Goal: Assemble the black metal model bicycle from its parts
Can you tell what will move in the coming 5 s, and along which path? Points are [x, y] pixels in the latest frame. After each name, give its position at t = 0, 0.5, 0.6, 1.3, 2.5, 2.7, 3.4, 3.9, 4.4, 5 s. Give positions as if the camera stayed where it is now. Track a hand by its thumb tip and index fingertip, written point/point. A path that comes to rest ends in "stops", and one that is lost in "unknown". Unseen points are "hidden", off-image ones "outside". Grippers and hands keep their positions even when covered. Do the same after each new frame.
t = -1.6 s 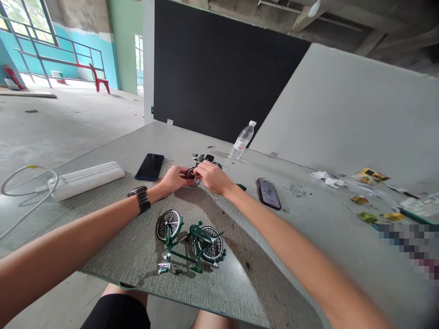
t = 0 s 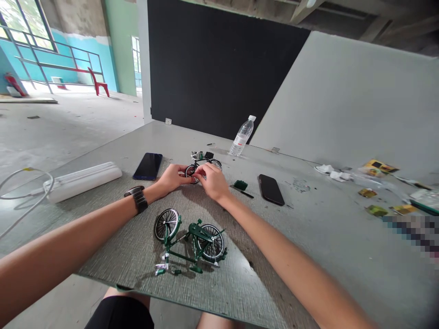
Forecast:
right hand: [193, 173]/[195, 174] [195, 173]/[192, 175] [193, 173]/[194, 172] [194, 174]/[194, 173] [194, 175]/[192, 174] [193, 175]/[191, 174] [210, 181]/[207, 181] [198, 183]/[200, 182] [201, 180]/[199, 180] [190, 188]/[195, 171]

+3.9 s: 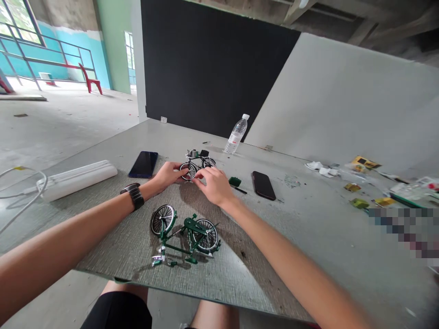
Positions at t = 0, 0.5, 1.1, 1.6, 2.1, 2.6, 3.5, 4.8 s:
green model bicycle: [184, 235] [184, 235] [184, 235] [169, 235] [185, 230] [210, 203] [217, 198] [236, 188]
right hand: [194, 179]/[196, 179] [197, 177]/[194, 177] [185, 184]/[191, 168] [164, 245]/[169, 211] [188, 259]/[190, 213] [217, 210]/[211, 203] [226, 202]/[222, 200] [248, 189]/[253, 178]

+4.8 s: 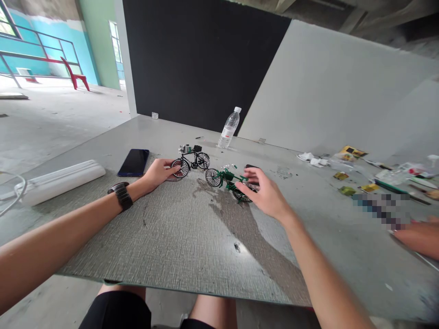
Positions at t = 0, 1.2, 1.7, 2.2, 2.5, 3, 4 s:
right hand: [241, 182]/[246, 171] [177, 185]/[180, 173] [177, 186]/[181, 170] [177, 183]/[181, 170] [179, 182]/[182, 174] stops

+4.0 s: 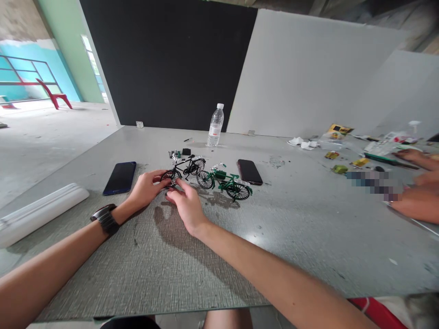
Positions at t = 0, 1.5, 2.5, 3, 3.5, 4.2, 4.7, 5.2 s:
black model bicycle: [185, 169] [185, 170] [180, 167] [181, 165] [180, 165] stops
green model bicycle: [224, 184] [224, 184] [224, 184] [224, 184] [224, 184] [224, 184] [225, 183] [211, 178]
left hand: [171, 179]/[173, 177] [176, 183]/[173, 174] [170, 174]/[170, 169] [170, 167]/[170, 158] [170, 169]/[169, 158] [165, 166]/[164, 164] [176, 177]/[176, 179] [188, 187]/[188, 169]

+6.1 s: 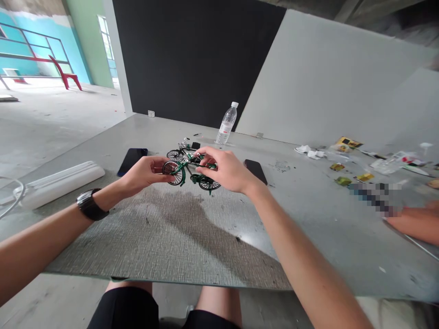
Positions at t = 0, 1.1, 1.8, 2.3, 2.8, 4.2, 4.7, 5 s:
green model bicycle: [191, 173] [184, 177] [169, 189] [172, 192] [175, 196] [180, 199] [179, 202] [179, 202]
left hand: [177, 179]/[177, 170] [171, 176]/[170, 171] [157, 175]/[162, 171] [160, 180]/[164, 174] [165, 181]/[167, 176] [172, 185]/[176, 177] [171, 184]/[175, 180] [170, 180]/[175, 179]
right hand: [199, 169]/[194, 158] [200, 175]/[198, 169] [194, 179]/[194, 184] [211, 173]/[213, 172] [216, 163]/[213, 163] [179, 166]/[178, 160] [173, 183]/[166, 181] [172, 183]/[167, 181]

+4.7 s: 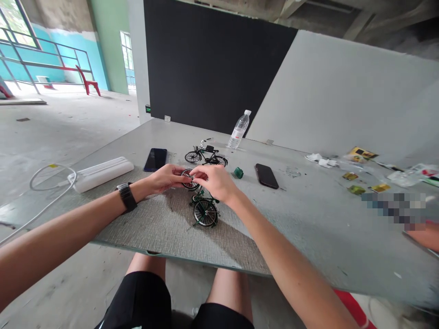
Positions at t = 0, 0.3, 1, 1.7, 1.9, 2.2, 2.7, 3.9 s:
right hand: [194, 179]/[188, 177] [193, 180]/[188, 178] [194, 178]/[189, 175] [216, 174]/[216, 175] [213, 174]/[214, 176] [214, 175]/[215, 176] [195, 172]/[195, 174] [190, 177]/[193, 178]

